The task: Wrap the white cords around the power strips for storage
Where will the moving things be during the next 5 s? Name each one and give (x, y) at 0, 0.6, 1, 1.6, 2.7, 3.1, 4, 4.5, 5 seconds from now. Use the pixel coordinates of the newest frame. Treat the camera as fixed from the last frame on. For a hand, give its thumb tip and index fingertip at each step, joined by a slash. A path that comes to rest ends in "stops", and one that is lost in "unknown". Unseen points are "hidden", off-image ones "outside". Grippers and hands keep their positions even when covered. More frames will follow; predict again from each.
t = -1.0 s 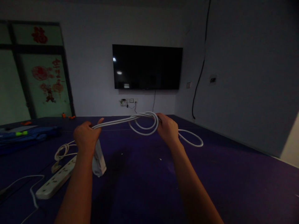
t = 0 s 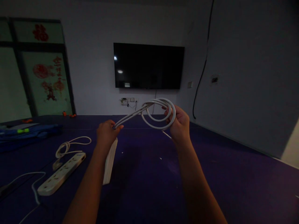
white power strip with blue sockets and white cord: (110, 162) (132, 154) (118, 151) (119, 160) (117, 161) (122, 164) (122, 163) (135, 170) (134, 168)
left hand: (122, 126)/(115, 127) (131, 127)/(135, 124) (124, 126)/(126, 122) (139, 130)/(137, 127) (132, 123)/(133, 125) (133, 132)/(136, 133) (126, 121)/(134, 129) (144, 138)/(147, 143) (142, 132)/(144, 135)
right hand: (166, 108)/(160, 107) (143, 135)/(141, 138) (147, 152)/(143, 146) (147, 135)/(143, 136) (142, 140)/(137, 141) (152, 135)/(148, 134) (150, 129)/(149, 127) (152, 116)/(142, 117) (149, 117)/(142, 123)

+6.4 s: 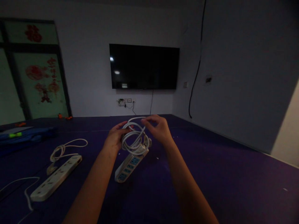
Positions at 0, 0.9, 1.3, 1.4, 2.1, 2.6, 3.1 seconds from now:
white power strip with blue sockets and white cord: (131, 164) (126, 169) (136, 165) (136, 165) (137, 170) (130, 164) (123, 168)
left hand: (132, 131)/(128, 122) (124, 133)/(122, 127) (130, 131)/(128, 121) (132, 143)/(130, 123) (138, 133)/(135, 123) (125, 122)/(117, 119) (100, 112)/(98, 120)
right hand: (142, 121)/(141, 122) (135, 127)/(133, 129) (146, 114)/(144, 115) (147, 114)/(144, 114) (132, 125)/(132, 125) (133, 148)/(129, 126) (132, 151)/(129, 147)

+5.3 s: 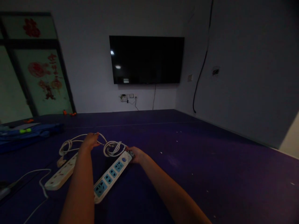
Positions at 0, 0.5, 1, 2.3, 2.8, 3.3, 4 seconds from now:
white power strip with blue sockets and white cord: (113, 175) (101, 169) (91, 163) (88, 167) stops
left hand: (100, 132)/(100, 133) (86, 130)/(86, 131) (100, 146)/(94, 146) (147, 171)/(146, 158) (148, 171)/(147, 159) stops

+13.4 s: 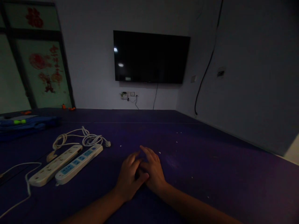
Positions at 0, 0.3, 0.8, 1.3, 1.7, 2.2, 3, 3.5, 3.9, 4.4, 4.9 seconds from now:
left hand: (149, 176)/(145, 160) (159, 203)/(149, 176) (156, 190)/(144, 164) (157, 198)/(145, 167) (159, 199)/(144, 184) (159, 197)/(147, 189) (160, 202)/(146, 188) (160, 201)/(147, 187) stops
right hand: (140, 168)/(137, 167) (134, 178)/(130, 176) (135, 174)/(133, 171) (136, 175)/(133, 175) (133, 182)/(131, 182) (134, 187)/(134, 190) (136, 179)/(136, 184) stops

